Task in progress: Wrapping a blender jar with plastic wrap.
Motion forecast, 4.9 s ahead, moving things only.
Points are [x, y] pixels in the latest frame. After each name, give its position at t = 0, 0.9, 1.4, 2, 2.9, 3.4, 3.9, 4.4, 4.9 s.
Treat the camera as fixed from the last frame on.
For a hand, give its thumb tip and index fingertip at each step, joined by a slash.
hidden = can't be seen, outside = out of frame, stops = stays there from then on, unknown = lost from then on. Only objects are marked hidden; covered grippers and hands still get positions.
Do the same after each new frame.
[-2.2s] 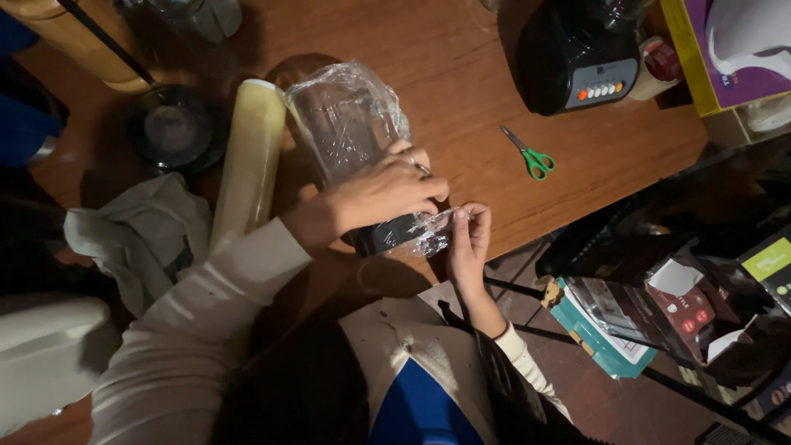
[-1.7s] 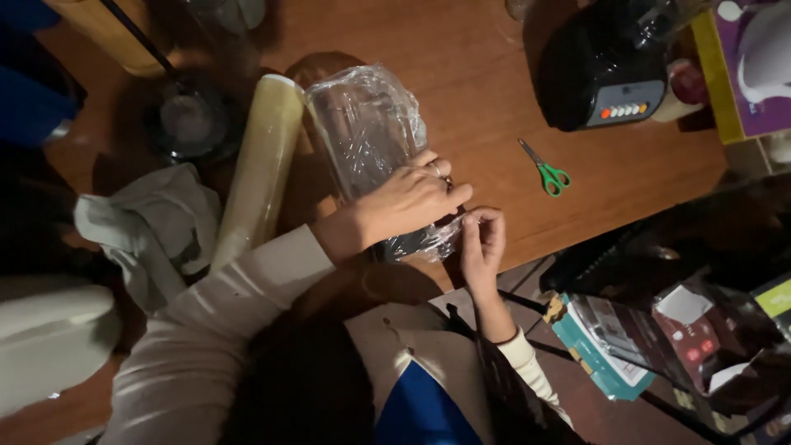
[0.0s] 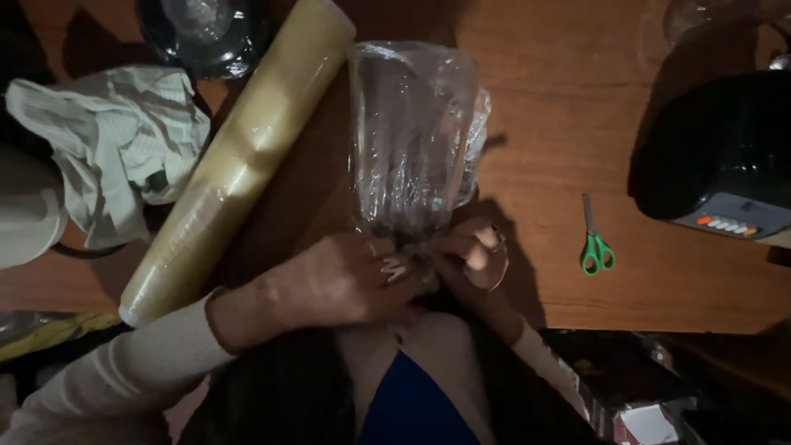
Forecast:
left hand: [425, 308]/[427, 277] [425, 258]/[426, 257] [427, 281]/[427, 266] [423, 302]/[419, 261] [424, 299]/[426, 258] [425, 300]/[428, 254] [409, 295]/[421, 274] [414, 293]/[422, 271] [417, 293]/[429, 272]
right hand: [423, 247]/[432, 246] [428, 251]/[448, 240] [420, 236]/[450, 238] [454, 237]/[470, 242] [422, 283]/[434, 248] [426, 289]/[431, 264] [432, 274]/[427, 252] [416, 289]/[431, 248] [424, 293]/[428, 244]

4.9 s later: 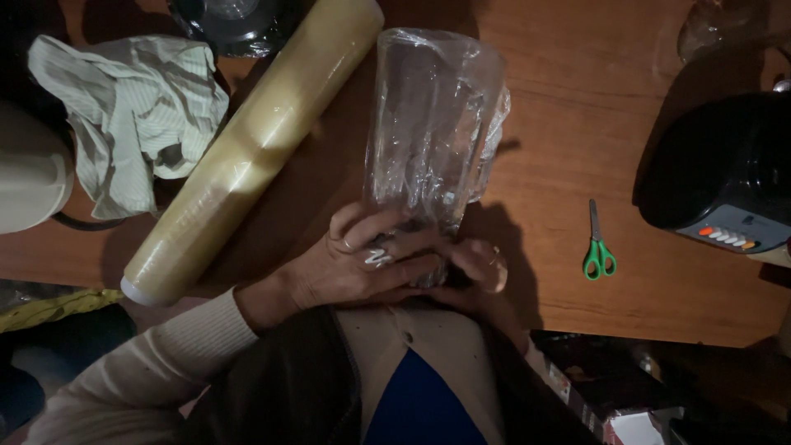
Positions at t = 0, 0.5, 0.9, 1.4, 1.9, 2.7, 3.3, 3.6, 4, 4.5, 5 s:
glass blender jar covered in plastic wrap: [429, 151] [428, 152] [426, 150] [434, 153] [433, 152] [452, 177] [464, 182] [458, 185] stops
left hand: [428, 282]/[441, 262] [430, 272]/[439, 258] [428, 279]/[438, 260] [419, 284]/[439, 252] [389, 272]/[389, 214] [341, 159]/[370, 128] [421, 197]/[405, 198] [416, 196]/[398, 200] [404, 194]/[392, 192] [407, 200]/[389, 198] [413, 214]/[392, 197]
right hand: [427, 288]/[436, 239] [431, 294]/[450, 248] [425, 287]/[437, 242] [426, 293]/[447, 256] [488, 101]/[496, 28] [535, 190]/[560, 164] [498, 198]/[510, 181] [504, 193]/[506, 184] [500, 183]/[504, 183] [431, 195]/[443, 172] [470, 190]/[479, 176]

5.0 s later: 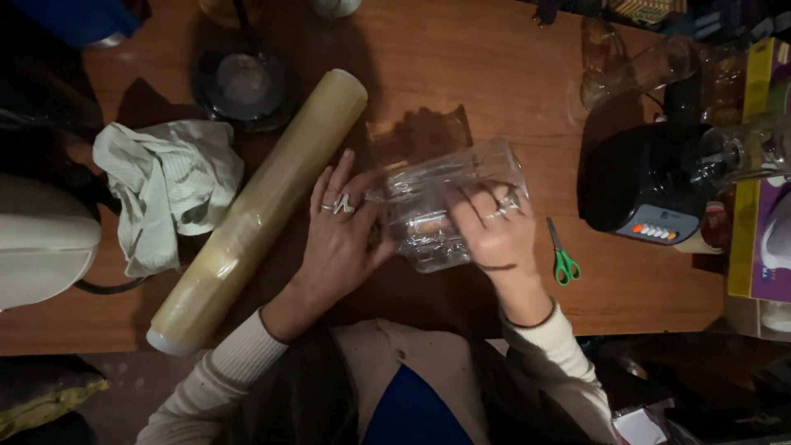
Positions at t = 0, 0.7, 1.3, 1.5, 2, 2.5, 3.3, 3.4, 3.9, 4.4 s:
left hand: [401, 230]/[380, 221] [448, 209]/[438, 206] [426, 218]/[425, 220] [425, 224]/[426, 223] [426, 225]/[426, 223] [432, 231]/[420, 234] [434, 248]/[431, 238] [437, 238]/[431, 219] [431, 229]/[436, 200] [413, 239]/[418, 203]
right hand: [443, 204]/[448, 193] [463, 218]/[464, 215] [479, 208]/[480, 206] [486, 211]/[483, 206] [481, 219]/[485, 207] [490, 195]/[483, 168] [414, 216]/[416, 168] [421, 232]/[421, 187] [449, 273]/[443, 248] [395, 177]/[399, 116]

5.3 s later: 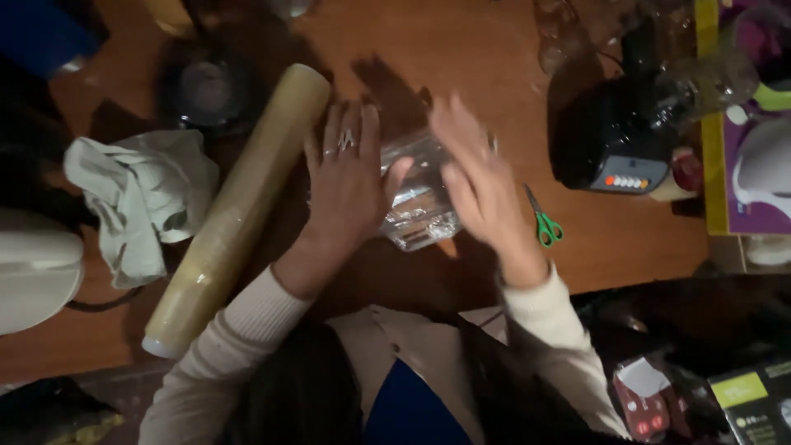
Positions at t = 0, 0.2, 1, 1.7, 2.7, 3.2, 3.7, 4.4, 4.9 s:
glass blender jar covered in plastic wrap: [402, 189] [405, 193] [402, 182] [409, 181] [401, 199] [406, 197] [402, 182] [413, 191] [443, 159]
left hand: [410, 158]/[371, 108] [419, 163]/[374, 113] [405, 174]/[377, 138] [365, 180]/[334, 139] [413, 156]/[388, 113] [410, 187]/[397, 157] [407, 155]/[390, 143] [456, 149]/[452, 158] [439, 197]/[431, 118]
right hand: [444, 173]/[426, 128] [400, 134]/[390, 67] [394, 244]/[413, 147] [325, 174]/[332, 88] [418, 143]/[409, 97] [398, 178]/[393, 135] [580, 209]/[547, 158] [453, 234]/[455, 227] [513, 196]/[522, 174]

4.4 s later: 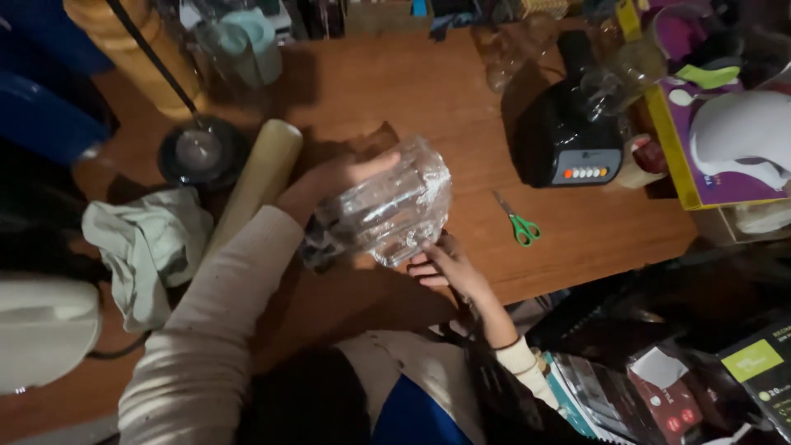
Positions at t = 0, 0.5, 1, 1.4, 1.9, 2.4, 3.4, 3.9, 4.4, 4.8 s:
glass blender jar covered in plastic wrap: [377, 206] [393, 170] [365, 140] [369, 138] [361, 136] [371, 132] [400, 131] [399, 137] [395, 128] [393, 124]
left hand: [395, 156]/[400, 168] [389, 201]/[374, 137] [376, 200]/[327, 123] [391, 199]/[318, 132] [299, 88]/[331, 56] [321, 151]/[324, 100] [371, 184]/[349, 146] [405, 203]/[349, 127] [384, 209]/[346, 146] [384, 204]/[351, 164]
right hand: [426, 242]/[431, 238] [466, 194]/[471, 172] [430, 116]/[426, 94] [439, 111]/[420, 80] [398, 158]/[461, 58] [458, 83]/[431, 29] [427, 165]/[444, 130] [375, 209]/[411, 135] [368, 205]/[390, 163] [372, 210]/[386, 166]

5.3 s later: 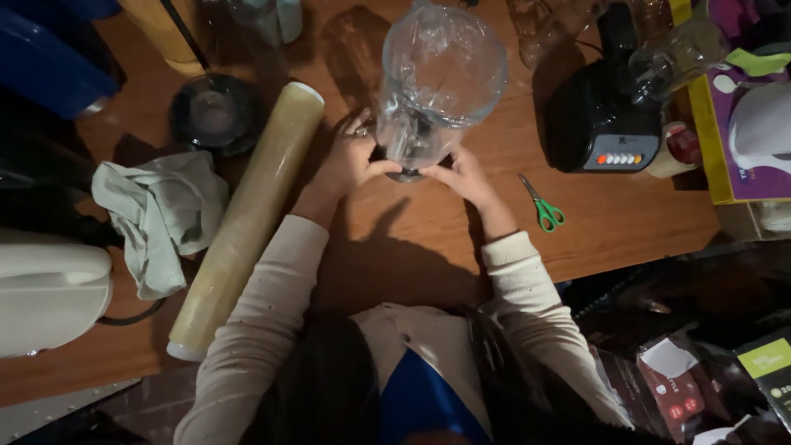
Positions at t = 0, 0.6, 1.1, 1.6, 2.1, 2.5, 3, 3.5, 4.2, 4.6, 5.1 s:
glass blender jar covered in plastic wrap: [433, 94] [436, 88] [436, 89] [424, 75] [407, 71] [401, 133] [402, 128] [401, 136] [403, 135] [394, 131] [391, 124]
left hand: [404, 176]/[390, 136] [387, 132]/[381, 109] [465, 159]/[385, 49] [437, 132]/[374, 27] [387, 76]/[356, 6] [324, 45]/[369, 63] [340, 26]/[394, 58] [372, 50]/[357, 72] [407, 118]/[392, 62] [401, 128]/[405, 103] [410, 128]/[405, 102]
right hand: [421, 176]/[426, 151] [464, 151]/[458, 124] [402, 155]/[488, 90] [477, 129]/[526, 64] [481, 47]/[470, 29] [477, 80]/[474, 78] [456, 86]/[455, 99] [453, 95]/[451, 108] [453, 102]/[450, 100] [448, 109]/[453, 91] [423, 146]/[430, 131]

